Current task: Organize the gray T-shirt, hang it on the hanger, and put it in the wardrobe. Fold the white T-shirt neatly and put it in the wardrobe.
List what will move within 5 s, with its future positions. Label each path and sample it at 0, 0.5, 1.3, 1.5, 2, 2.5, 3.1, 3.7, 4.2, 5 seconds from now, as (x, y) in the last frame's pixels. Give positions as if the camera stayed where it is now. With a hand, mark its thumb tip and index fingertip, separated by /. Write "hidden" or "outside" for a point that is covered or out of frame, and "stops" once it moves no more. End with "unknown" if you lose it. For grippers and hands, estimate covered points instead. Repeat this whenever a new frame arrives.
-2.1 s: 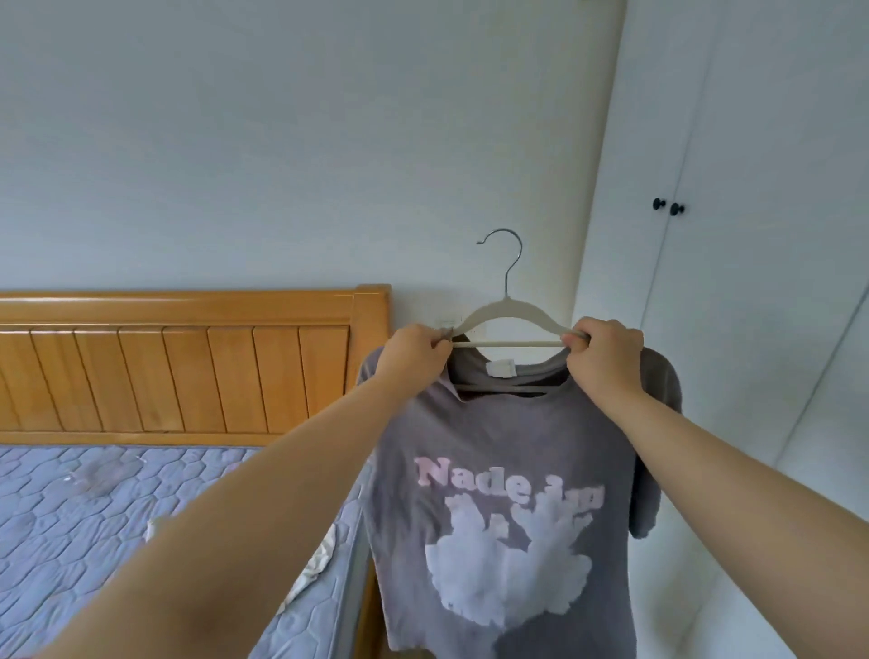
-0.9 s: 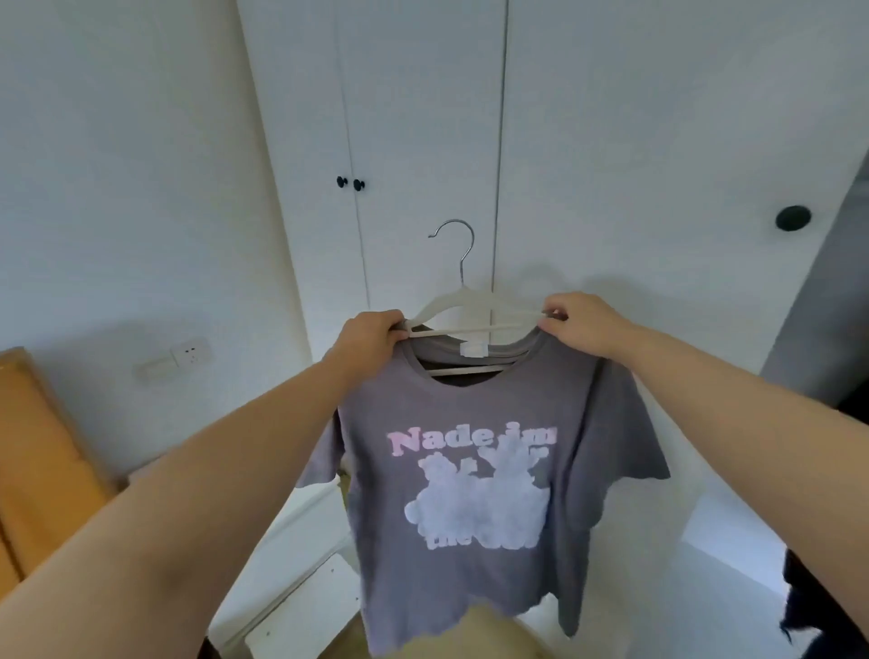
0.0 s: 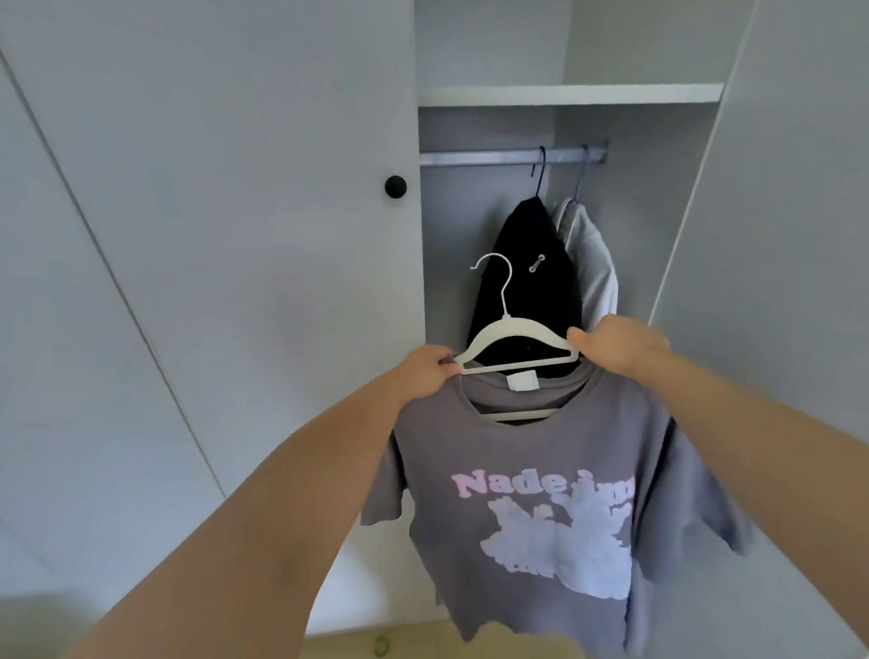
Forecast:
gray printed T-shirt: (540, 503) (602, 469) (521, 310) (517, 304) (505, 320) (498, 311) (516, 318) hidden hidden hidden
cream clothes hanger: (511, 329) (562, 312) (519, 177) (510, 169) (505, 195) (504, 192) (526, 196) hidden hidden hidden
left hand: (456, 364)/(450, 371) (517, 337)/(518, 340) (471, 195)/(470, 154) (462, 187)/(461, 147) (456, 197)/(461, 147) (463, 224)/(454, 193) (468, 333)/(474, 323) outside unknown
right hand: (577, 331)/(599, 359) (609, 315)/(627, 335) (541, 204)/(542, 217) (529, 199)/(526, 211) (498, 226)/(495, 238) (504, 248)/(505, 252) (514, 314)/(511, 316) outside unknown

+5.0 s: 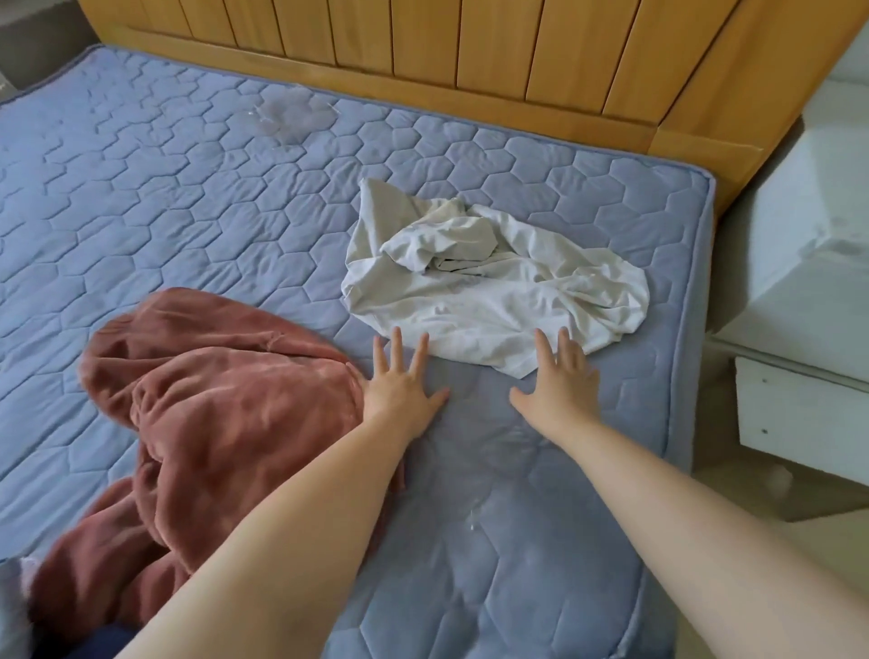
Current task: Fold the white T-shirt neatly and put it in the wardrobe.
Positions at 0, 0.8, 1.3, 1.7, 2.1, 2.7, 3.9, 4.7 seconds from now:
white T-shirt: (489, 283) (491, 287) (512, 402) (510, 449) (524, 450) (540, 461) (526, 465) (636, 326)
left hand: (450, 385)/(424, 330) (416, 385)/(394, 344) (449, 364)/(413, 317) (440, 432)/(441, 431) (470, 447)/(442, 456) (455, 425)/(468, 408) (465, 412)/(494, 391) (857, 133)/(743, 78)
right hand: (512, 385)/(541, 329) (516, 343)/(519, 331) (457, 466)/(493, 472) (551, 435)/(563, 440) (596, 448)/(594, 420) (841, 433)/(848, 415) (534, 447)/(522, 344) outside

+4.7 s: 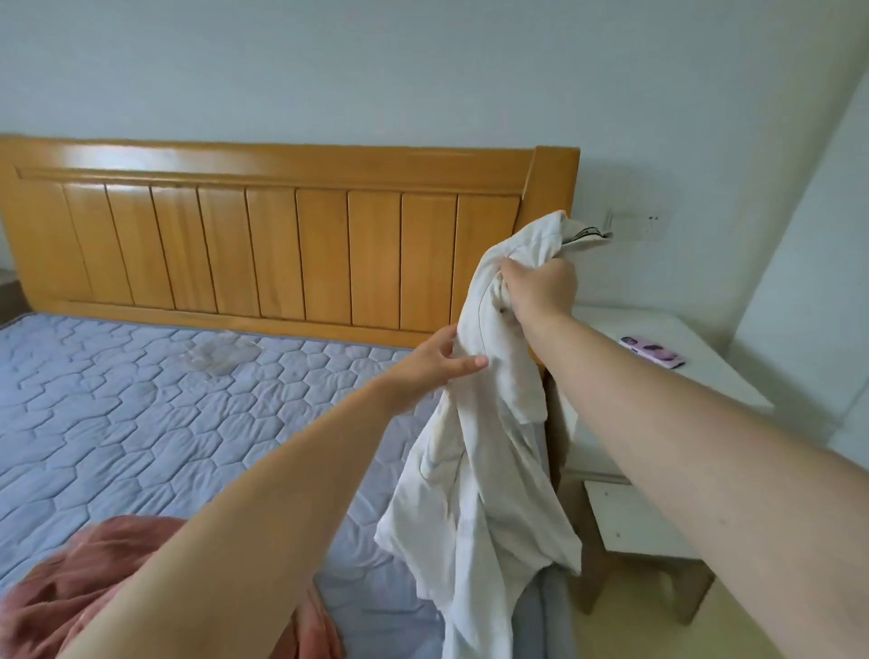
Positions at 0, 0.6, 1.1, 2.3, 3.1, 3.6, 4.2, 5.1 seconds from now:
white T-shirt: (482, 442) (480, 370) (449, 435) (440, 451) (446, 461) (448, 479) (454, 495) (461, 459)
left hand: (499, 355)/(479, 328) (476, 228)/(479, 216) (405, 310)/(402, 303) (414, 517)/(425, 518) (347, 545)/(348, 533) (291, 533)/(291, 532) (337, 570)/(358, 539) (485, 473)/(463, 451)
right hand: (510, 254)/(519, 263) (509, 284)/(493, 291) (550, 306)/(541, 305) (579, 517)/(574, 510) (608, 528)/(606, 521) (664, 547)/(661, 544) (613, 599)/(635, 566) (521, 499)/(522, 504)

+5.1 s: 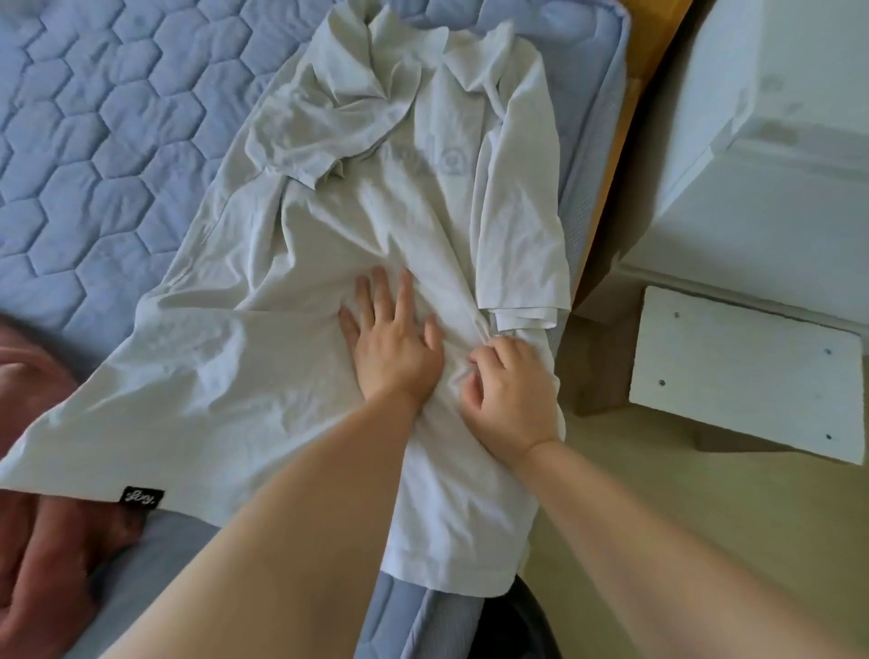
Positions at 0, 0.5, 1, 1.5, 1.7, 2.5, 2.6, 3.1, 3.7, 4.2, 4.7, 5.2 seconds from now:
white T-shirt: (373, 292) (352, 279) (371, 246) (382, 271) (388, 277) (406, 238) (416, 241) (375, 191) (405, 181) (425, 125) (401, 112) (411, 152)
left hand: (427, 313)/(400, 266) (417, 335)/(397, 282) (468, 318)/(446, 279) (560, 302)/(559, 277) (605, 287)/(620, 268) (369, 166)/(366, 162) (331, 152)/(332, 169) (158, 19)/(139, 45) (399, 58)/(414, 41) (409, 44)/(411, 70) outside (452, 106)/(438, 74)
right hand: (475, 371)/(479, 374) (519, 272)/(475, 239) (648, 241)/(636, 246) (576, 151)/(577, 153) (634, 84)/(632, 87) (431, 95)/(430, 88) (400, 102)/(409, 87) outside (496, 78)/(501, 75) outside outside (573, 66)/(551, 73)

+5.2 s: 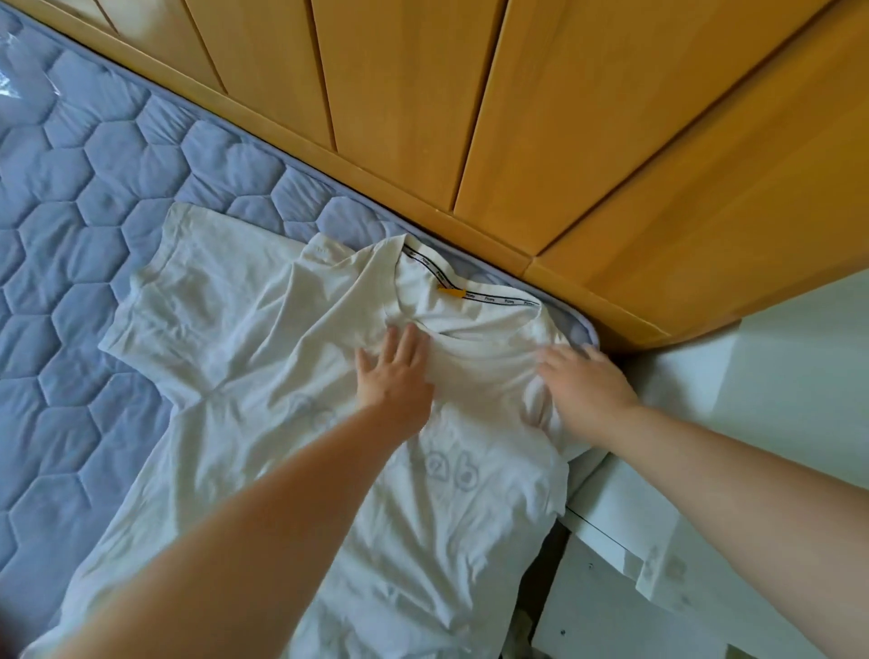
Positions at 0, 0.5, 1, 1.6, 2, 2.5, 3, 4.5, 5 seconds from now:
white T-shirt: (367, 503) (318, 486) (310, 473) (367, 419) (367, 390) (353, 402) (350, 422) (366, 431) (334, 413)
left hand: (429, 378)/(424, 327) (535, 468)/(518, 447) (515, 530)/(512, 475) outside outside outside outside outside outside
right hand: (552, 383)/(534, 363) (621, 389)/(621, 390) (606, 463)/(582, 441) (353, 637)/(357, 548) (334, 628)/(343, 544) outside outside outside outside

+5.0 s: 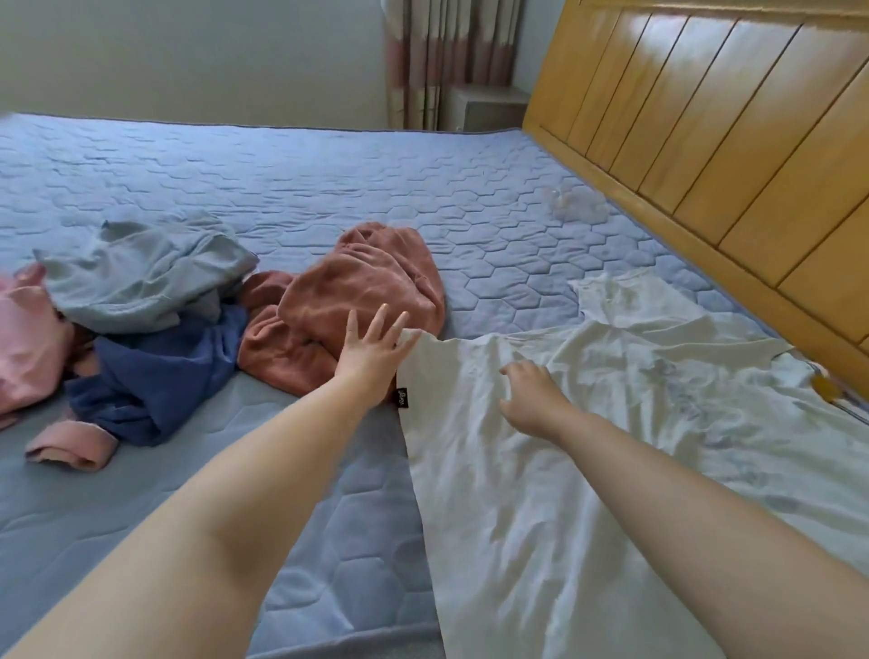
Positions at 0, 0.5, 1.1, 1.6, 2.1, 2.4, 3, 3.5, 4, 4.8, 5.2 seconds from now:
white T-shirt: (618, 435) (618, 435) (618, 435) (593, 433) (580, 451) (604, 481) (587, 490) (571, 467) (562, 443) (576, 454) (582, 484)
rust-pink fleece garment: (339, 306) (343, 306) (197, 276) (278, 290) stops
left hand: (376, 365)/(417, 320) (380, 319)/(412, 297) (278, 246)/(283, 192) (425, 347)/(419, 348) (451, 325)/(455, 313) (562, 336)/(550, 320) (559, 308)/(544, 301) (578, 283)/(565, 293) (582, 285)/(569, 288) (605, 303)/(618, 300) (629, 341)/(633, 341)
right hand: (501, 396)/(504, 367) (431, 358)/(446, 312) (347, 246)/(364, 205) (502, 342)/(498, 337) (527, 318)/(524, 310) (608, 328)/(610, 324) (628, 303)/(647, 294) (613, 319)/(644, 296) (627, 303)/(648, 300) (723, 309)/(725, 311) (728, 338)/(724, 342)

